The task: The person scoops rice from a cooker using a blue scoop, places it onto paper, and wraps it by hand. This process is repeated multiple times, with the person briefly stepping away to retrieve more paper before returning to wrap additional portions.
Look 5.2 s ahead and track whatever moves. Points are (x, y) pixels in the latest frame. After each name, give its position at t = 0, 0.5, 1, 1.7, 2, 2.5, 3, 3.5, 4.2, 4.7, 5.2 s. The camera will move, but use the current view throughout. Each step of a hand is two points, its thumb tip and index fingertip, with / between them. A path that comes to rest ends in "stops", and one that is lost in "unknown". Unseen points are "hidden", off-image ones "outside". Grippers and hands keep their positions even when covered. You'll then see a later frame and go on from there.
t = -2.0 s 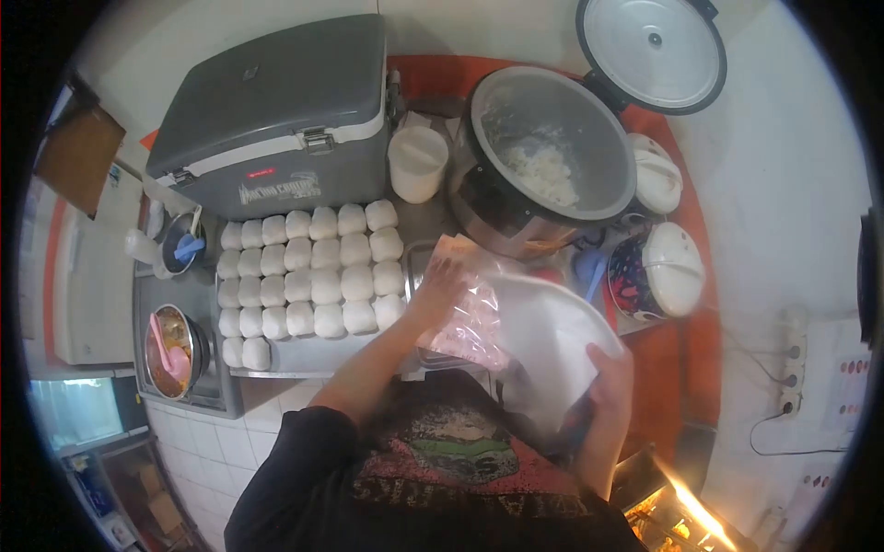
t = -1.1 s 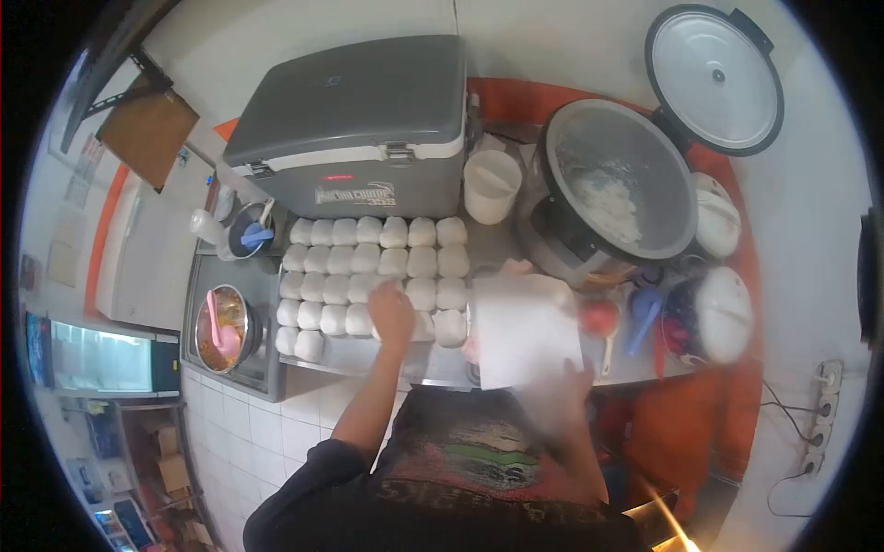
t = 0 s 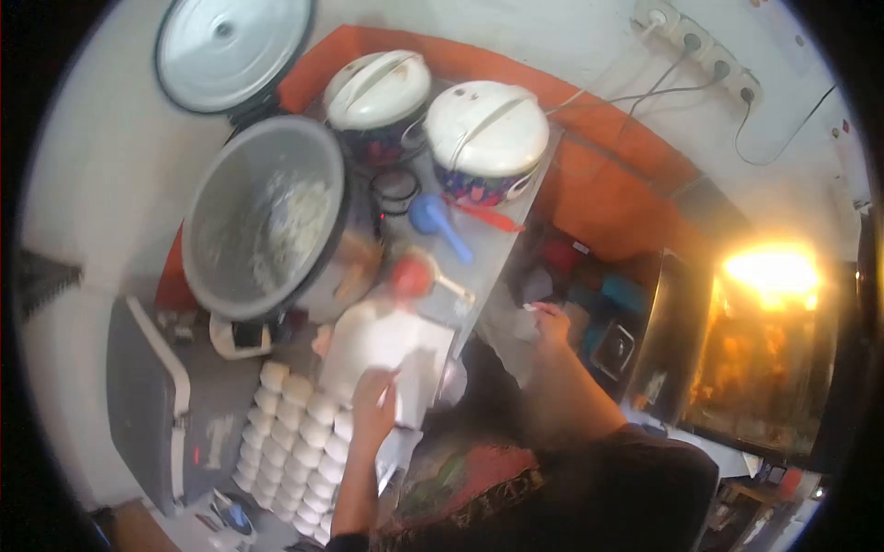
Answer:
blue rice scoop: (435, 221) (435, 221) (435, 221) (435, 204) (267, 153) (302, 265) (279, 289) (305, 286) (258, 282) (261, 248) (371, 369)
small white paper scrap: (532, 309) (538, 240) hidden hidden hidden hidden hidden hidden hidden hidden hidden
molded rice portion: hidden hidden hidden hidden hidden hidden hidden hidden (241, 293) (236, 261) hidden
left hand: (394, 388)/(396, 378) (310, 302)/(308, 305) (298, 298)/(308, 293) (332, 380)/(334, 383) (254, 356)/(246, 357) (240, 327)/(232, 323) (241, 322)/(241, 327) (243, 326)/(241, 330) (245, 328)/(240, 331) (339, 375)/(312, 363) (376, 405)/(331, 372)
right hand: (532, 312)/(531, 307) (539, 239)/(538, 240) (545, 279)/(544, 277) (447, 215)/(455, 194) (281, 153)/(266, 130) (286, 242)/(287, 240) (262, 271)/(267, 270) (307, 265)/(305, 268) (263, 271)/(266, 270) (273, 269)/(275, 272) (398, 368)/(368, 359)

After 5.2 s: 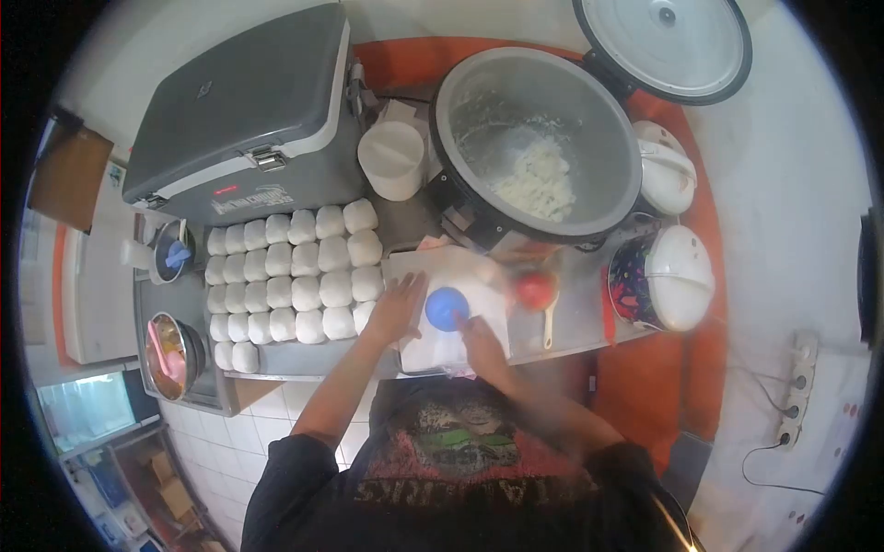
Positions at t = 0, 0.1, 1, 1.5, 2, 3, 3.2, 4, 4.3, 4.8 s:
blue rice scoop: (447, 310) (446, 311) (450, 311) (460, 317) (461, 318) (460, 319) (463, 320) (459, 319) (459, 318) (480, 317)
stack of white wrapping papers: (449, 312) (449, 312) (449, 312) (459, 318) (463, 319) (464, 320) (472, 321) (461, 318) stops
clear plastic pack of pink-printed wrappers: hidden hidden hidden hidden hidden hidden (427, 278) (496, 301) stops
left hand: (417, 336)/(423, 278) (414, 336)/(419, 279) (399, 285)/(384, 268) (415, 280)/(405, 256) (414, 280)/(412, 267) (420, 292)/(414, 276) (439, 316)/(441, 301) (426, 301)/(417, 286) (425, 303)/(417, 290) (445, 294)/(452, 285)
right hand: (472, 337)/(463, 307) (470, 341)/(457, 312) (466, 341)/(462, 310) (476, 346)/(473, 315) (478, 347)/(475, 317) (478, 346)/(475, 317) (477, 347)/(475, 318) (478, 348)/(475, 319) (475, 348)/(472, 318) (492, 339)/(500, 309)

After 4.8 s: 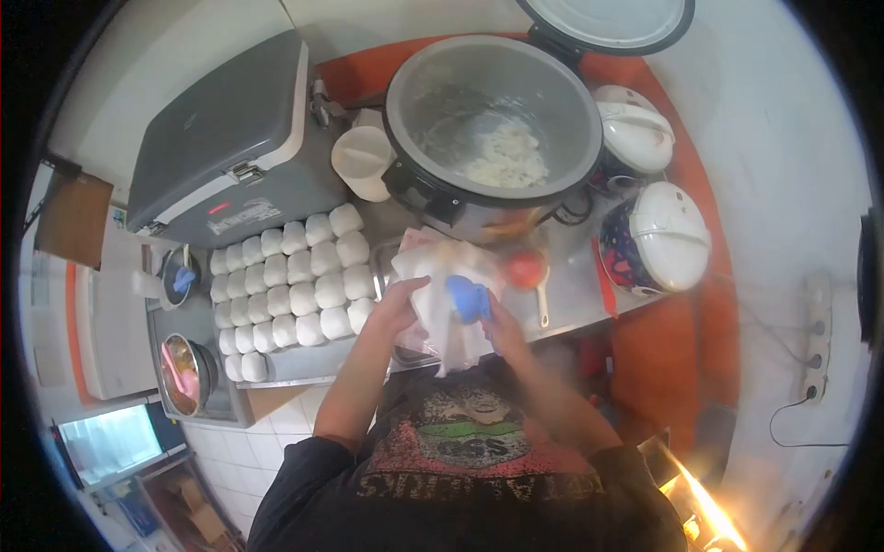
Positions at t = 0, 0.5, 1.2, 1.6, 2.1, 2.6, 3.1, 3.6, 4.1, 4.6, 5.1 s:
blue rice scoop: (468, 299) (488, 301) (549, 300) (559, 304) (566, 307) (613, 342) (638, 409) (636, 413) (610, 334) (581, 320) (578, 317)
stack of white wrapping papers: (447, 304) (436, 312) (431, 309) (431, 307) (431, 295) (431, 295) (431, 295) (431, 295) (427, 309) (428, 310) (377, 264)
torn piece of white paper: hidden hidden hidden (447, 314) (459, 331) (547, 315) (596, 365) hidden hidden hidden hidden
molded rice portion: hidden (485, 296) (550, 294) (560, 298) (567, 302) (615, 338) (638, 407) (635, 412) (612, 329) (582, 315) (578, 312)
left hand: (427, 279)/(434, 271) (417, 287)/(421, 282) (403, 305)/(410, 284) (432, 310)/(424, 279) (439, 309)/(446, 315) (542, 318)/(556, 307) (596, 364)/(599, 357) (594, 354)/(603, 350) (392, 318)/(364, 307) (397, 342)/(393, 345) (402, 324)/(396, 292)
right hand: (483, 321)/(487, 290) (493, 319)/(490, 324) (546, 321)/(541, 323) (556, 323)/(551, 323) (562, 327)/(556, 327) (605, 360)/(599, 355) (622, 419)/(615, 415) (622, 422)/(616, 420) (607, 351)/(600, 351) (580, 341)/(570, 337) (576, 338)/(566, 335)

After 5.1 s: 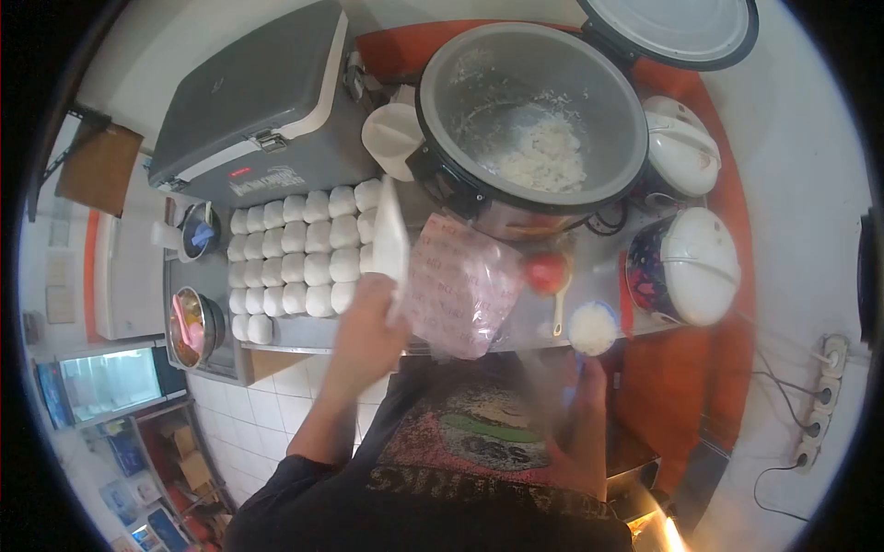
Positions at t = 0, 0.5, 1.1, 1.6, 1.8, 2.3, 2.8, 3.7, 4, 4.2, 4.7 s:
blue rice scoop: (591, 334) (552, 321) (459, 302) (526, 287) (591, 286) (596, 252) stops
stack of white wrapping papers: (391, 248) (460, 299) stops
molded rice portion: (593, 328) (552, 316) (497, 306) (458, 298) (458, 298) (458, 298) hidden hidden hidden hidden hidden
left hand: (404, 316)/(403, 283) (458, 312)/(441, 276) (429, 322)/(420, 266) (422, 278)/(425, 256) (425, 273)/(427, 249) (443, 262)/(442, 248) (442, 311)/(443, 308) (412, 299)/(410, 288) (433, 336)/(429, 334) (427, 323)/(430, 329) (446, 319)/(443, 309)
right hand: (585, 356)/(576, 350) (553, 342)/(546, 340) (481, 332)/(468, 301) (529, 325)/(546, 294) (584, 317)/(603, 292) (544, 280)/(546, 261) (468, 295)/(453, 270) (486, 323)/(461, 297) (480, 329)/(465, 306) (465, 335)/(461, 309) (469, 305)/(470, 301)

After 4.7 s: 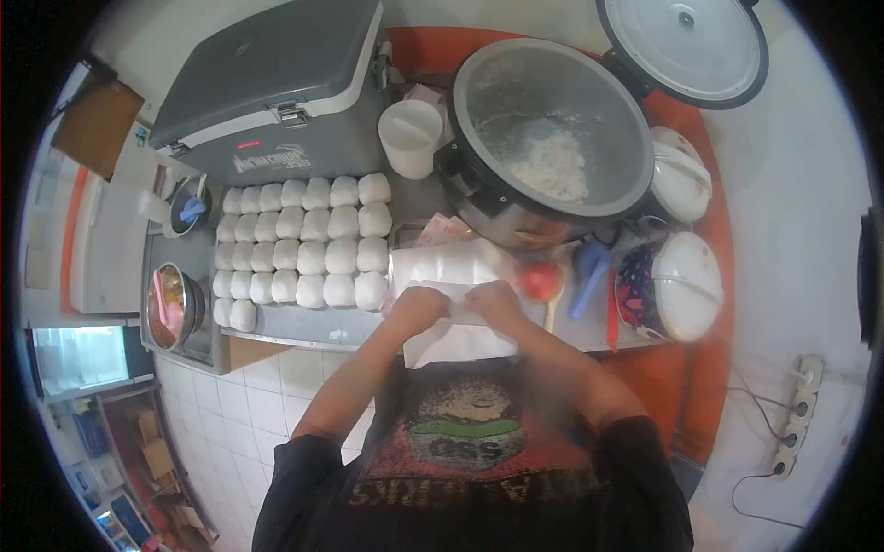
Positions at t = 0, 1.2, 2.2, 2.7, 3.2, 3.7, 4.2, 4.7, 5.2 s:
blue rice scoop: (591, 268) (591, 268) (591, 268) (591, 268) (591, 268) (609, 276) (560, 113) (511, 187) (506, 153)
white wrapping paper sheet: (454, 305) (451, 303) (441, 290) (350, 285) (261, 320) stops
molded rice portion: hidden (451, 303) (442, 290) (354, 285) (266, 319) hidden hidden hidden hidden
molded rice portion: hidden hidden hidden hidden hidden hidden hidden (500, 194) (494, 152)
left hand: (443, 319)/(441, 309) (418, 312)/(427, 303) (422, 311)/(426, 302) (350, 302)/(345, 284) (262, 323)/(257, 328) (255, 325)/(242, 330) (417, 169)/(406, 140) (471, 147)/(467, 126) (461, 146)/(459, 123)
right hand: (468, 306)/(469, 303) (486, 316)/(478, 298) (422, 298)/(453, 270) (339, 281)/(363, 258) (553, 274)/(564, 266) (599, 295)/(614, 292) (585, 117)/(588, 108) (539, 188)/(539, 188) (535, 157)/(535, 159)

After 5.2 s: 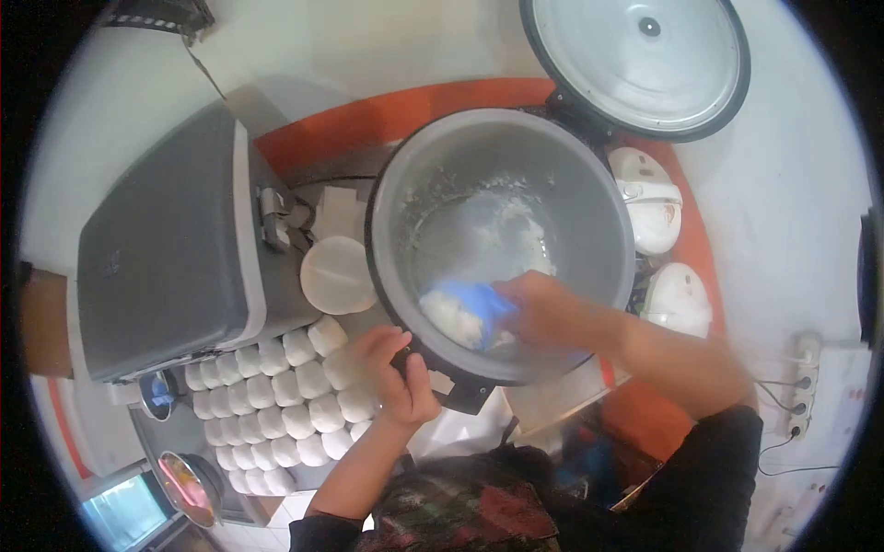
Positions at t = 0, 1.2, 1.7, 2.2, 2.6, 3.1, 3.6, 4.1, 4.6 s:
blue rice scoop: (464, 312) (444, 415) (558, 377) (570, 340) stops
white wrapping paper sheet: (457, 428) (457, 428) (457, 428) (461, 421) (455, 421) (447, 436) (439, 432) (442, 437) (456, 428)
molded rice portion: (450, 317) hidden (453, 428) (453, 428) (453, 428) hidden hidden hidden hidden
left hand: (415, 359)/(403, 335) (418, 441)/(406, 398) (414, 409)/(409, 383) (429, 387)/(425, 371) (435, 433)/(436, 427) (435, 447)/(437, 439) (398, 428)/(398, 421) (425, 454)/(432, 450) (447, 441)/(440, 431)
right hand: (503, 324)/(502, 317) (469, 442)/(456, 420) (559, 409)/(576, 382) (545, 390)/(548, 375) (478, 391)/(472, 379) (461, 438)/(440, 421) (488, 438)/(460, 426) (470, 452)/(462, 435) (470, 429)/(472, 425)

